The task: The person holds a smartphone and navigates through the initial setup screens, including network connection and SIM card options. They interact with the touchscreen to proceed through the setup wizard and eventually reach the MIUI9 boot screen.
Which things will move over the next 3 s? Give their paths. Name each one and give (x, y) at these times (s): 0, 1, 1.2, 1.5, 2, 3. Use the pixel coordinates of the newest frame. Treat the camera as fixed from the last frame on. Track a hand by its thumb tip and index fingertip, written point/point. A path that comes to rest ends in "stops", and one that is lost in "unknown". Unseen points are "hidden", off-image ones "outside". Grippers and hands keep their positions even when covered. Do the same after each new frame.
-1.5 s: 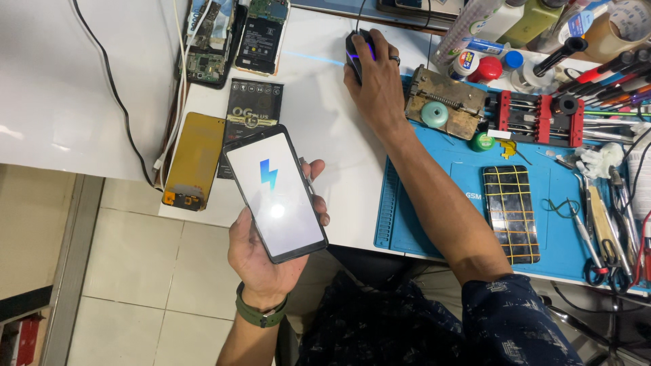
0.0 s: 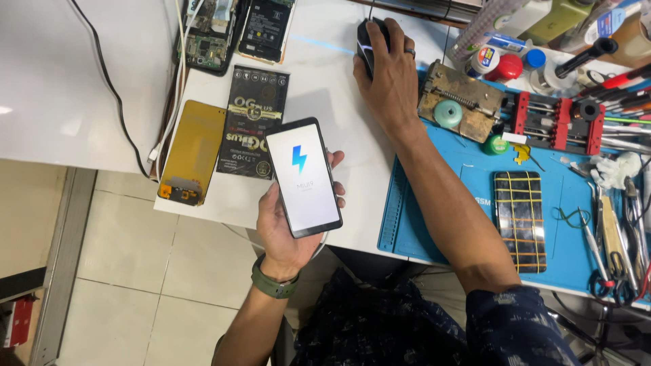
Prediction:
smartphone with white boot screen: (304, 177) (307, 175) (307, 176) (286, 187) (255, 197) (237, 204)
black computer mouse: (371, 45) (375, 47) (375, 48) (379, 61) stops
white USB cable: (321, 244) (321, 244) (321, 244) (333, 246) (354, 250) (312, 243)
left hand: (276, 187)/(320, 155) (275, 182)/(320, 153) (274, 183)/(319, 151) (245, 203)/(306, 161) (212, 220)/(268, 162) (195, 234)/(243, 169)
right hand: (360, 66)/(371, 32) (360, 69)/(372, 33) (361, 61)/(375, 29) (336, 104)/(309, 119) (390, 202)/(372, 184) (309, 283)/(315, 261)

